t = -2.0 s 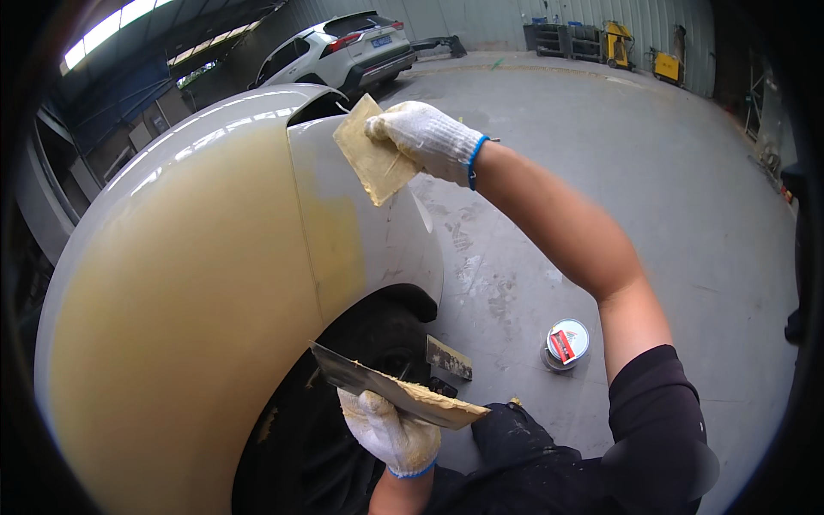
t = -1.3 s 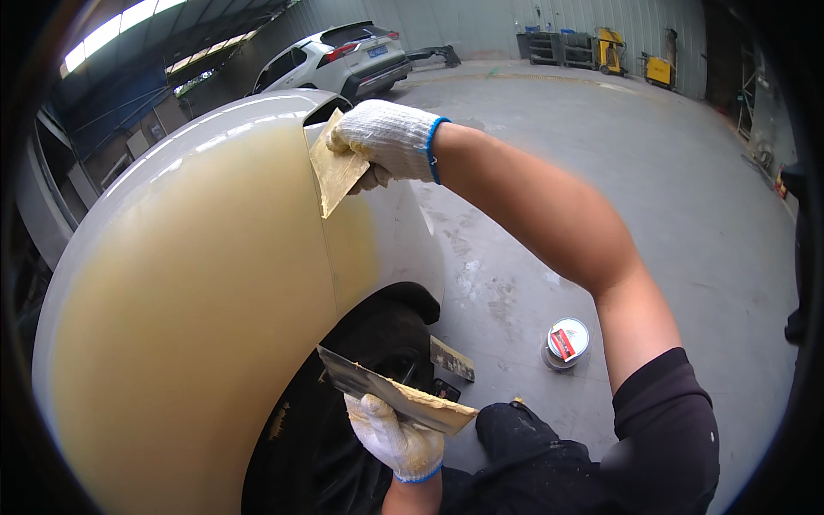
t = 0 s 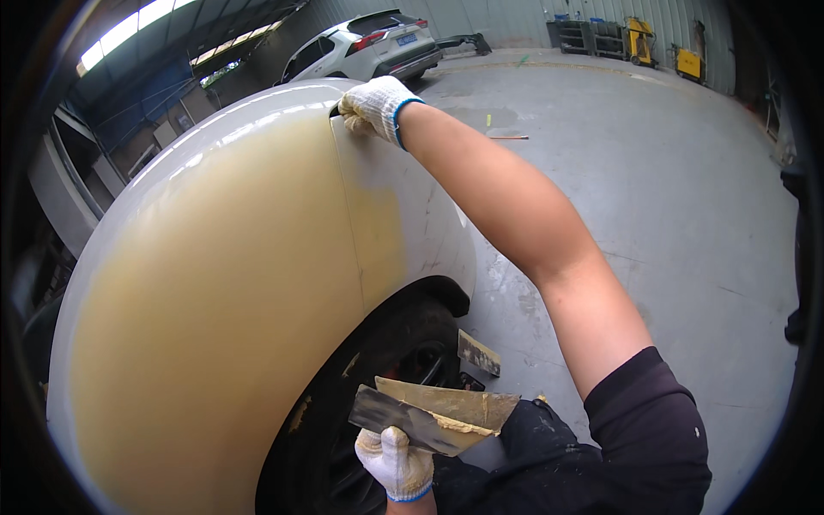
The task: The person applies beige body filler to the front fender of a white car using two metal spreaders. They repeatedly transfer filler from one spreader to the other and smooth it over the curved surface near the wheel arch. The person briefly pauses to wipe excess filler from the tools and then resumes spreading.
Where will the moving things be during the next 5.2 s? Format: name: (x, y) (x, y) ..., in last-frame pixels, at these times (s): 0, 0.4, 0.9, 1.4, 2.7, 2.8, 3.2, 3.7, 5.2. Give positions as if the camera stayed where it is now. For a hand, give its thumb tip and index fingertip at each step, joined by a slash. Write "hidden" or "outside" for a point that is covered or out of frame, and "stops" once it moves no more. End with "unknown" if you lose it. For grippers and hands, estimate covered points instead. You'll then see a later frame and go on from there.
beige filler-coated spreader: (448, 404) (449, 413) (452, 421) (457, 420) (372, 87) (323, 68) (354, 25) (506, 376) (466, 485)
grey steel spreader: (418, 422) (419, 428) (421, 435) (425, 435) (438, 420) (439, 418) (438, 414) (403, 431) (439, 483)
left hand: (392, 432)/(395, 404) (391, 439)/(398, 410) (391, 445)/(399, 416) (393, 447)/(397, 414) (416, 426)/(414, 400) (417, 424)/(417, 401) (410, 426)/(407, 402) (388, 438)/(374, 425) (428, 512)/(441, 448)
right hand: (344, 113)/(345, 115) (352, 127)/(346, 125) (354, 138)/(339, 136) (347, 214)/(350, 215) (370, 112)/(385, 66) (329, 91)/(343, 44) (364, 36)/(370, 8) (505, 367)/(496, 355) (471, 498)/(453, 495)

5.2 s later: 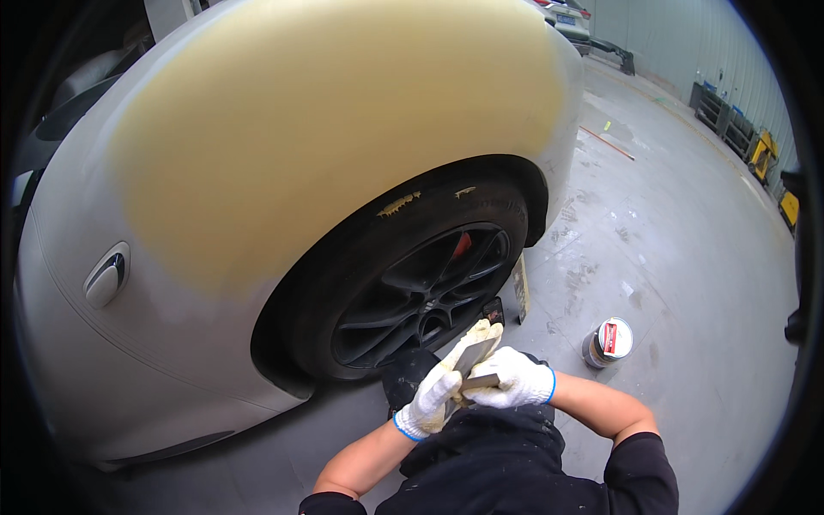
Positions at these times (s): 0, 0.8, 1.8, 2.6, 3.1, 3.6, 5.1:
beige filler-coated spreader: (478, 382) (465, 379) (500, 372) (472, 353) (466, 379) (533, 350) (561, 385)
grey steel spreader: (471, 357) (437, 335) (463, 338) (417, 333) (442, 336) (498, 322) (533, 366)
left hand: (455, 376)/(482, 328) (423, 338)/(418, 308) (462, 329)/(470, 322) (417, 328)/(414, 315) (439, 326)/(445, 316) (496, 311)/(495, 304) (525, 371)/(522, 364)
right hand: (474, 399)/(461, 388) (461, 380)/(451, 367) (487, 370)/(492, 352) (460, 369)/(461, 343) (448, 398)/(457, 359) (533, 360)/(534, 340) (563, 385)/(563, 381)

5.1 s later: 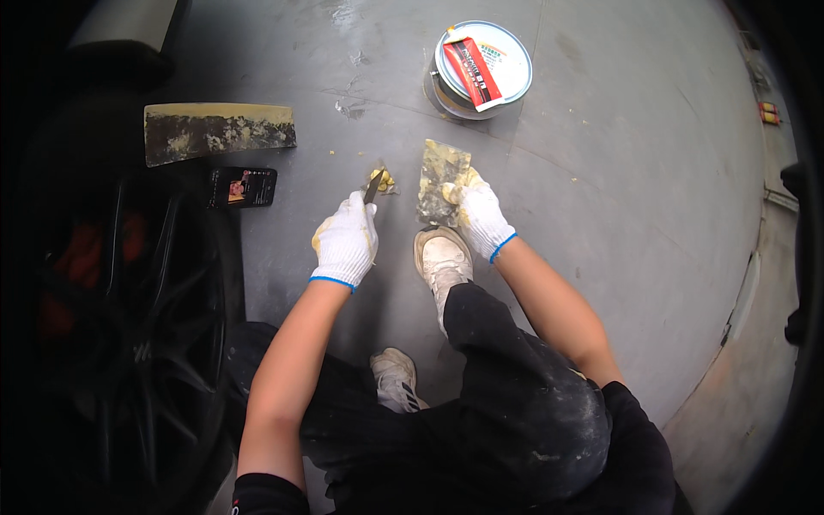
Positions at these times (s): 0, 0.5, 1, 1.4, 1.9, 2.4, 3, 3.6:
beige filler-coated spreader: (443, 183) (364, 254) (453, 215) (429, 214) hidden hidden (303, 402) (245, 460)
grey steel spreader: (373, 188) (385, 212) (416, 244) (441, 271) hidden hidden hidden hidden
bundle of white work gloves: hidden hidden hidden hidden hidden (445, 108) (311, 423) (288, 487)
left hand: (366, 209)/(355, 198) (371, 205)/(409, 212) (408, 204)/(415, 193) (427, 220)/(419, 200) (455, 198)/(435, 161) (471, 293)/(455, 210) (265, 372)/(305, 356) (219, 462)/(239, 432)
right hand: (446, 184)/(442, 170) (410, 219)/(398, 205) (464, 208)/(439, 208) (446, 221)/(433, 200) (479, 177)/(428, 188) (448, 122)/(448, 48) (311, 450)/(282, 437) (296, 500)/(245, 464)

